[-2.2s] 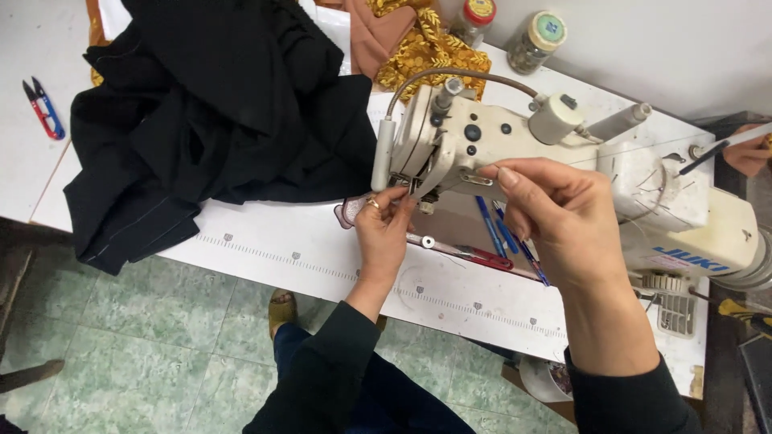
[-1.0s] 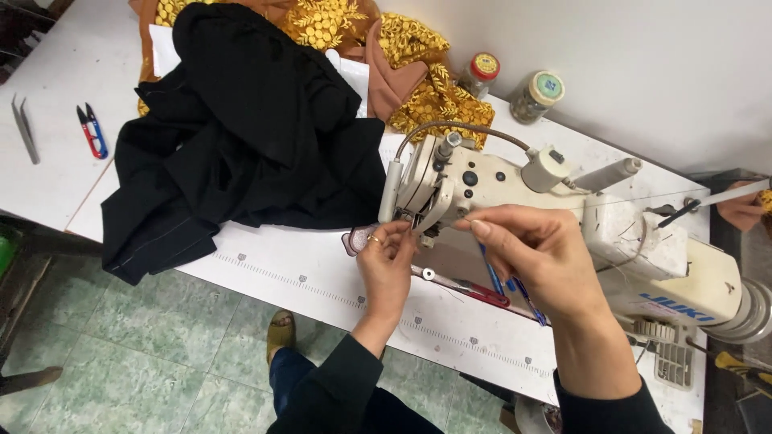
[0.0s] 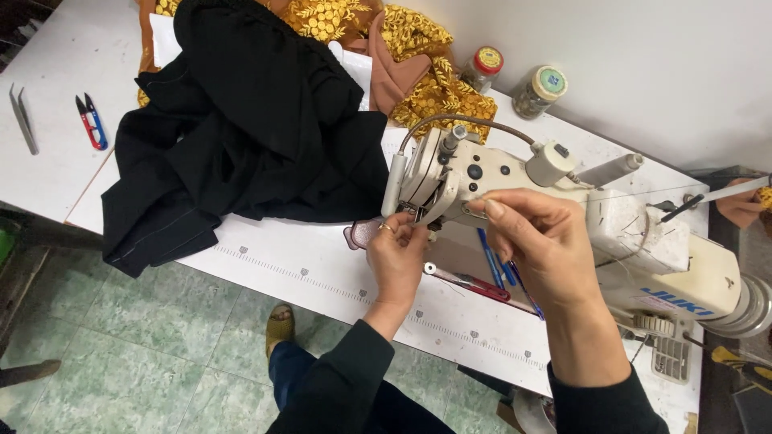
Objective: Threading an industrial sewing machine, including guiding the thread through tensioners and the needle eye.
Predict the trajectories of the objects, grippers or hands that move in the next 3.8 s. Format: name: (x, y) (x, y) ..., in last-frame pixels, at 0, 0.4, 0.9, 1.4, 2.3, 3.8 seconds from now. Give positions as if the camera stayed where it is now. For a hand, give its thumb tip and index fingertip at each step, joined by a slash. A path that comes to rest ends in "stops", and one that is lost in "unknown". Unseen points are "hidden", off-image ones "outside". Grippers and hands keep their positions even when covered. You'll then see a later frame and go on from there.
thin dark sewing thread: (451, 211) (437, 224) (429, 200) (421, 211) (421, 184) (420, 176)
left hand: (418, 231)/(418, 222) (406, 235)/(405, 234) (398, 206)/(406, 191) (415, 206)/(415, 209) (386, 170)/(388, 176) (394, 168)/(397, 165)
right hand: (488, 204)/(478, 199) (496, 226)/(477, 234) (449, 211)/(453, 195) (422, 217)/(429, 207) (448, 197)/(454, 198) (436, 190)/(443, 192)

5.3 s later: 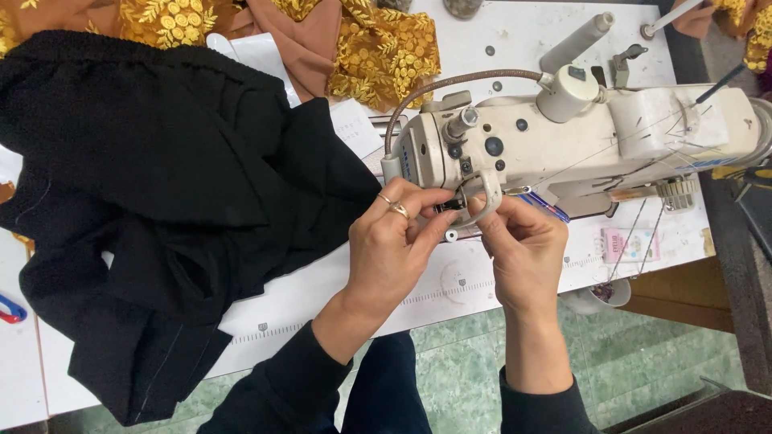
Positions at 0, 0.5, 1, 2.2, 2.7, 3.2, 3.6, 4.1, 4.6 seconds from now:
thin dark sewing thread: (462, 200) (462, 201) (498, 205) (442, 276) (438, 266) (436, 260) (448, 253) (441, 251) (426, 223)
left hand: (451, 212)/(447, 196) (452, 205)/(452, 205) (405, 229)/(410, 233) (438, 263)/(453, 255) (430, 224)/(430, 224) (427, 217)/(427, 225) (438, 213)/(431, 224) (408, 229)/(410, 237) (390, 224)/(391, 223)
right hand: (473, 201)/(477, 200) (466, 201)/(470, 202) (537, 213)/(537, 198) (432, 306)/(425, 308) (449, 279)/(443, 278) (448, 273)/(442, 272) (458, 263)/(453, 264) (454, 252)/(449, 251) (441, 218)/(438, 212)

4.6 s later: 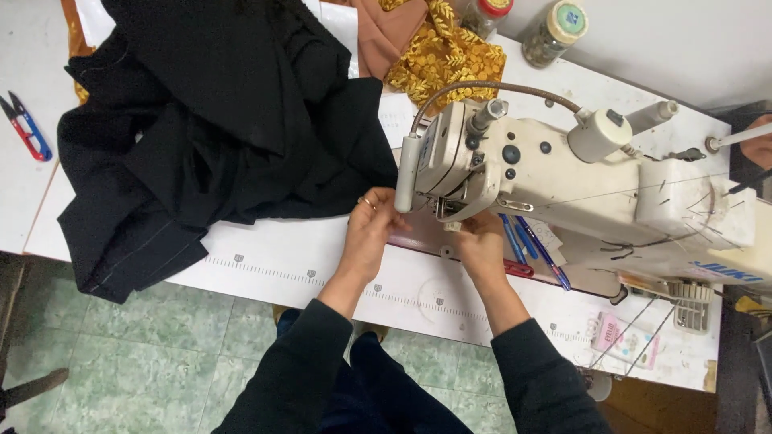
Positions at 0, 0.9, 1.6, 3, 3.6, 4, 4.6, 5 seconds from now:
thin dark sewing thread: (428, 217) (433, 253) (410, 280) (418, 248) (446, 211) (447, 204) (426, 234) (403, 241)
left hand: (395, 203)/(396, 202) (430, 240)/(427, 236) (415, 272)/(416, 266) (400, 238)/(402, 230) (431, 234)/(432, 220) (427, 223)/(425, 211) (427, 247)/(425, 238) (393, 234)/(394, 231)
right hand: (444, 220)/(444, 213) (438, 271)/(434, 268) (405, 297)/(402, 299) (436, 247)/(431, 247) (471, 203)/(469, 206) (479, 203)/(478, 205) (426, 242)/(430, 239) (407, 250)/(414, 244)

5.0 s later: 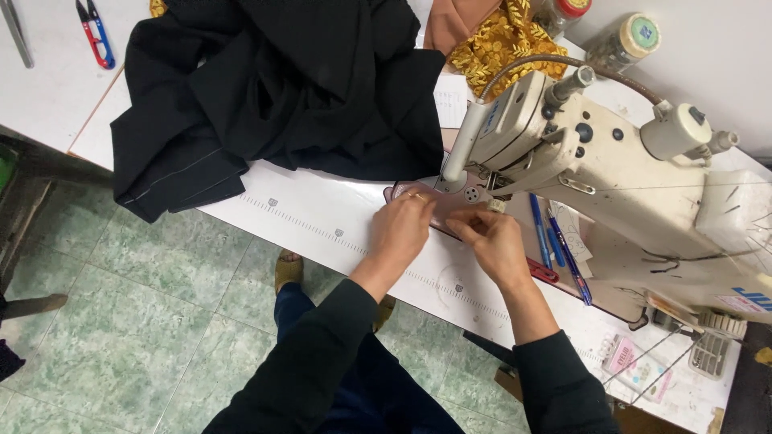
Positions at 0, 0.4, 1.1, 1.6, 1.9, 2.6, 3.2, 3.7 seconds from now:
small metal bobbin: (476, 240) (476, 240) (481, 236) (498, 265) (488, 262) (476, 281) hidden hidden
thin dark sewing thread: (440, 213) (455, 215) (425, 229) hidden hidden hidden hidden hidden
left hand: (433, 204)/(432, 203) (405, 227)/(407, 227) (414, 252)/(416, 245) (507, 274)/(513, 257) (492, 271)/(498, 258) (470, 291)/(494, 277) (328, 283)/(336, 236) (323, 251)/(342, 243)
right hand: (444, 222)/(450, 219) (511, 221)/(511, 216) (482, 241)/(483, 234) (512, 259)/(491, 256) (541, 254)/(526, 229) (472, 288)/(468, 270) (478, 278)/(470, 280) (457, 230)/(457, 239)

